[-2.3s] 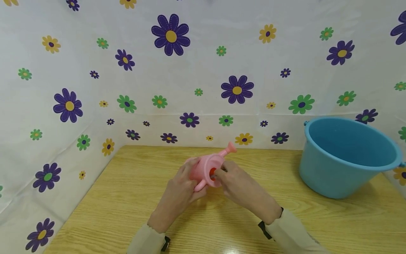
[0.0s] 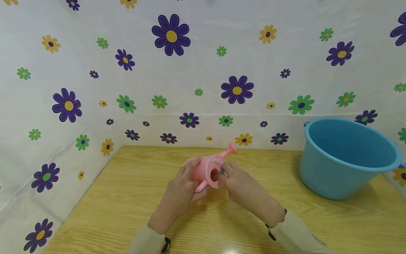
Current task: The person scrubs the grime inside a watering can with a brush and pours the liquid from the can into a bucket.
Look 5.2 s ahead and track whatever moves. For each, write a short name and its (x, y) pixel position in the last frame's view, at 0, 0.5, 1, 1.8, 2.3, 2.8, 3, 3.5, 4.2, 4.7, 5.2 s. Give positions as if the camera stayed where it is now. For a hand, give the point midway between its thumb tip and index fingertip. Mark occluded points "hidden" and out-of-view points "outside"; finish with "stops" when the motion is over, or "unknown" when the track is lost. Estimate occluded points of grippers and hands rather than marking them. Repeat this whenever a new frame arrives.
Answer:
right hand: (216, 177) (220, 176) (221, 175) (214, 178) (214, 174) (219, 171) (222, 170) (226, 173) (219, 172) (212, 172) (212, 172)

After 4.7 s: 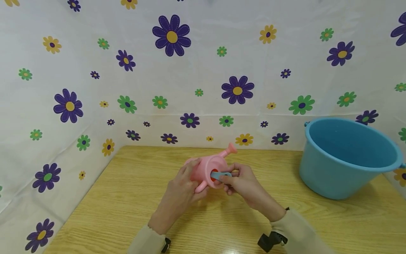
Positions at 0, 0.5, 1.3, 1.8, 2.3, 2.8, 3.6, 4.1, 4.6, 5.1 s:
right hand: (213, 172) (212, 172) (220, 169) (223, 171) (221, 170) (218, 169) (212, 170) (212, 172) (215, 172) (219, 171)

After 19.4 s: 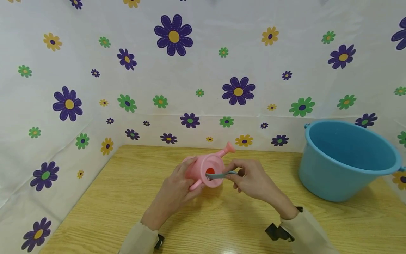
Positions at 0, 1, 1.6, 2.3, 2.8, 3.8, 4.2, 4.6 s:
right hand: (217, 174) (210, 175) (210, 176) (216, 176) (218, 176) (212, 179) stops

